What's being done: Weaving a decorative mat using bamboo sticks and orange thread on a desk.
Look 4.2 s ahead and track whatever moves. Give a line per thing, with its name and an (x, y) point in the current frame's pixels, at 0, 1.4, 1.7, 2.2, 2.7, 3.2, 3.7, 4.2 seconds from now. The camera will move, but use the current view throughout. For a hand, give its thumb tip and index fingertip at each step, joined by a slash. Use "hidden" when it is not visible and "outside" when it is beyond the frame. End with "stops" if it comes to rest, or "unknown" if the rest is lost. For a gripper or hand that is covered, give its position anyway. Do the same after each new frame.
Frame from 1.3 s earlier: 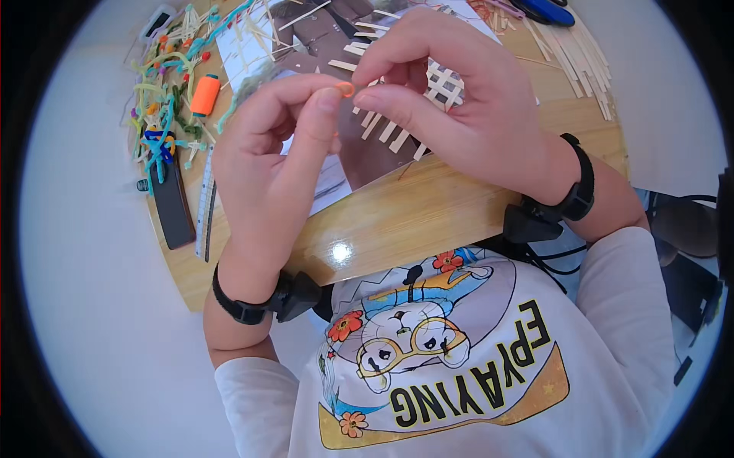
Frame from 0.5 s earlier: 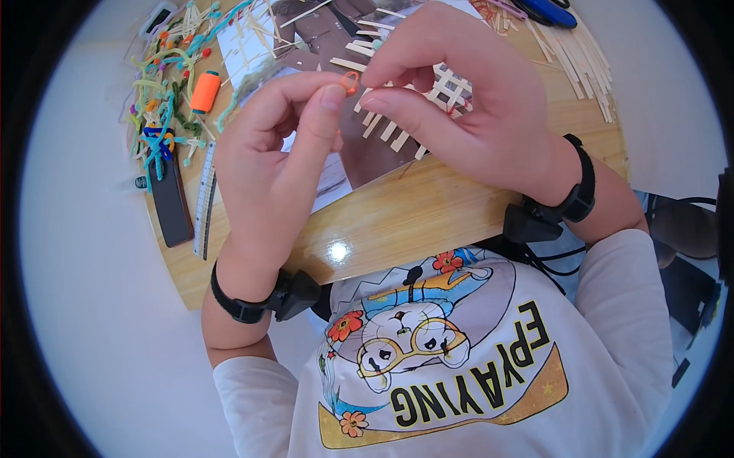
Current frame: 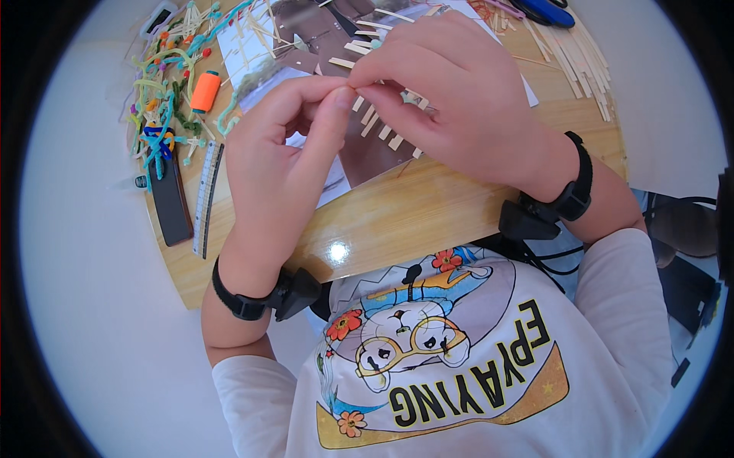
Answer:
length of orange thread: (350, 87) hidden (378, 1) (338, 15) (309, 40) hidden (91, 154) (283, 131)
right hand: (376, 102)/(378, 89) (641, 33)/(586, 99) outside/(508, 72) (528, 7)/(515, 52) outside outside (535, 51)/(511, 70) outside

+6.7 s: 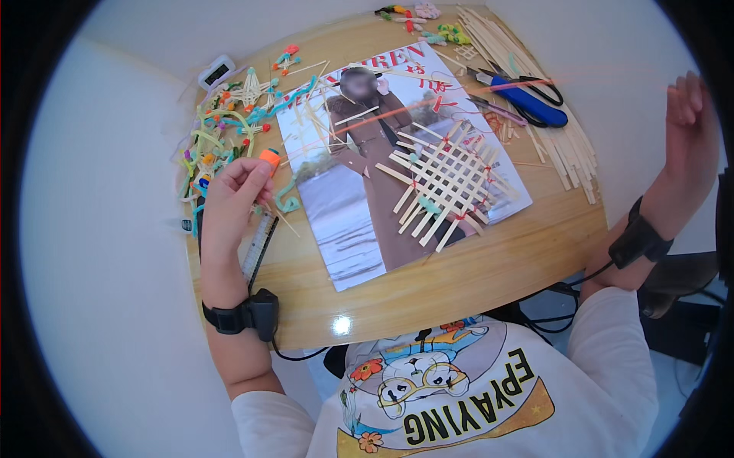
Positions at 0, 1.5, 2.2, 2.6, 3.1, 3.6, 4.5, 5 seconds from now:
length of orange thread: (424, 103) (464, 232) (466, 163) (466, 137) (461, 161) (480, 171) (500, 140) (502, 141)
woven bamboo stick mat: (448, 179) (448, 179) (448, 179) (448, 179) (455, 186) (405, 146) (330, 165) (322, 160)
left hand: (264, 162)/(269, 167) (422, 229)/(448, 229) (357, 188)/(369, 169) (366, 190)/(396, 152) (405, 200)/(430, 175) (331, 149)/(342, 153) (279, 137)/(286, 146) (278, 137)/(285, 145)

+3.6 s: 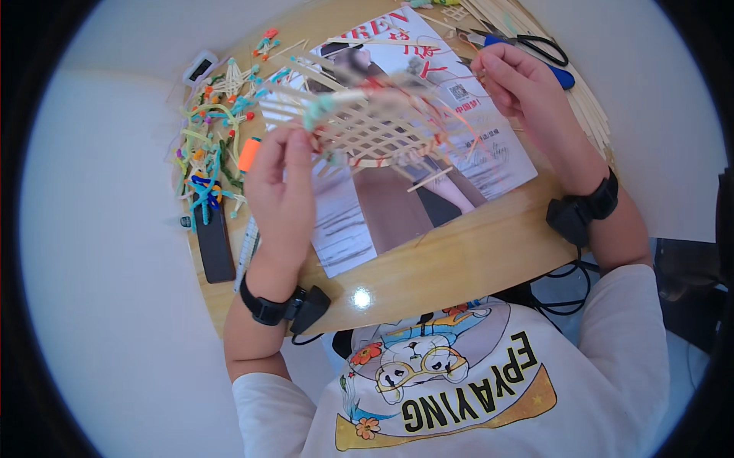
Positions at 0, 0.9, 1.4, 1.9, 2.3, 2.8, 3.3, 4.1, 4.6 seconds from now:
length of orange thread: (473, 143) (491, 107) (496, 107) (499, 107) (439, 122) (437, 124) (451, 211) (448, 86) (476, 64)
woven bamboo stick mat: (373, 126) (310, 152) (303, 147) (330, 149) (349, 134) (373, 140) (368, 150) (316, 165) (334, 150)
left hand: (301, 138)/(316, 139) (258, 129)/(268, 137) (258, 129)/(268, 135) (278, 130)/(289, 133) (314, 158)/(287, 127) (322, 117)/(322, 97) (344, 109)/(361, 63) (274, 168)/(260, 131) (295, 162)/(282, 141)
right hand: (485, 56)/(475, 71) (623, 24)/(613, 34) unknown

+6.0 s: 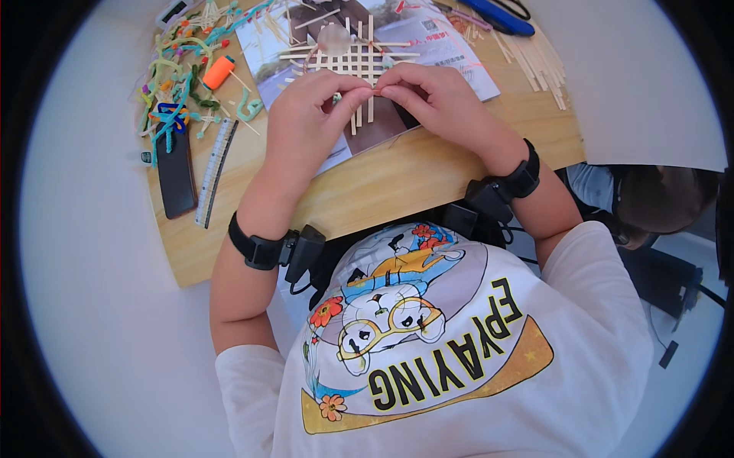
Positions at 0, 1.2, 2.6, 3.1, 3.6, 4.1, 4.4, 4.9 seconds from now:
length of orange thread: (374, 90) (377, 111) (414, 106) (366, 141) (356, 110) (381, 67) (385, 32) (350, 51)
woven bamboo stick mat: (347, 63) (347, 63) (347, 63) (347, 63) (347, 63) (340, 44) (332, 15) (337, 30)
left hand: (368, 97)/(362, 86) (365, 117)/(363, 101) (330, 134)/(338, 115) (342, 157)/(354, 136) (301, 114)/(305, 100) (318, 92)/(318, 81) (329, 47)/(322, 44) (320, 59)/(320, 50)
right hand: (388, 94)/(383, 88) (388, 110)/(382, 106) (601, 69)/(589, 48) (376, 145)/(365, 132) (364, 102)/(358, 108) (392, 63)/(383, 67) (398, 30)/(390, 31) (363, 58)/(359, 49)

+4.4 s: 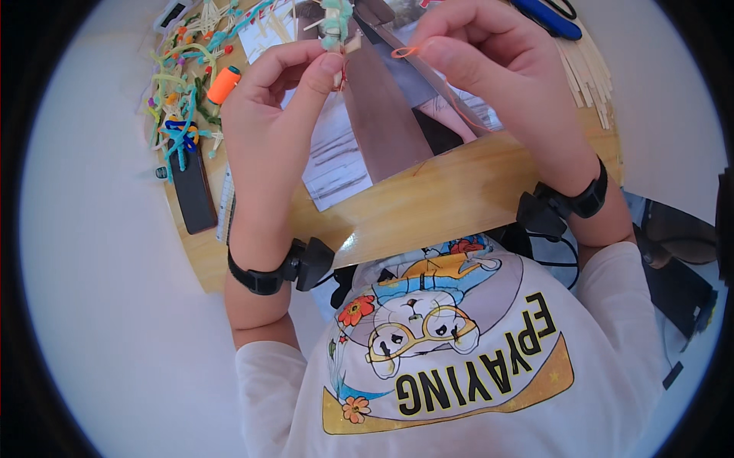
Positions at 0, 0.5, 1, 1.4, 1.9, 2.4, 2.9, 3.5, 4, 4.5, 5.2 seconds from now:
length of orange thread: (407, 52) (366, 67) (378, 57) (377, 69) (373, 81) (415, 87) (379, 86) (341, 88) (336, 103) (417, 109) (419, 139)
woven bamboo stick mat: (336, 29) (347, 52) (359, 62) (364, 69) (364, 60) (369, 65) (364, 78) (361, 60) (368, 102) (351, 120) (351, 120)
left hand: (340, 64)/(332, 56) (329, 80)/(330, 64) (338, 90)/(336, 70) (328, 91)/(336, 68) (355, 102)/(338, 64) (359, 109)/(345, 70) (356, 113)/(349, 88) (330, 97)/(323, 86) (316, 94)/(320, 90) (318, 73)/(324, 73) (355, 98)/(357, 98)
right hand: (425, 49)/(415, 48) (383, 75)/(377, 64) (400, 73)/(396, 63) (391, 75)/(389, 64) (389, 94)/(386, 82) (384, 91)/(394, 78) (385, 103)/(392, 89) (385, 98)/(380, 89) (416, 88)/(410, 86) (468, 109)/(468, 105) (459, 151)/(456, 146)

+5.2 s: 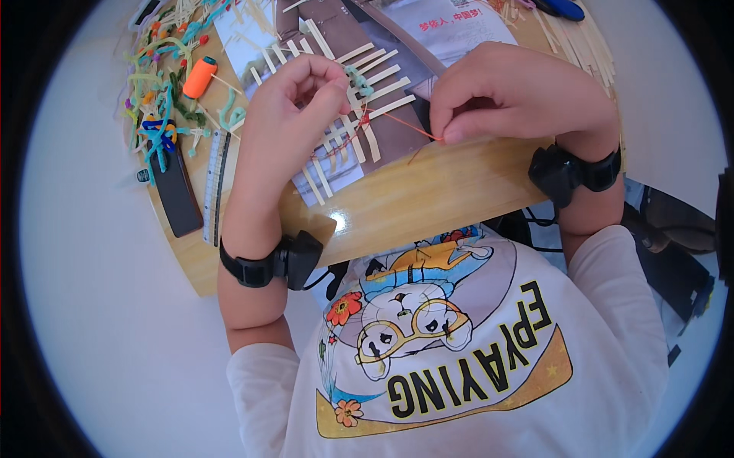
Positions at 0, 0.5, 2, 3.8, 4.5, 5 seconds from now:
length of orange thread: (411, 126) (421, 95) (414, 62) (380, 36) (381, 28) (389, 27)
left hand: (338, 84)/(341, 83) (344, 82)/(346, 83) (334, 76)/(337, 75) (357, 102)/(365, 99) (346, 84)/(351, 81) (339, 80)/(346, 79)
right hand: (455, 139)/(451, 133) (468, 88)/(468, 84) outside unknown

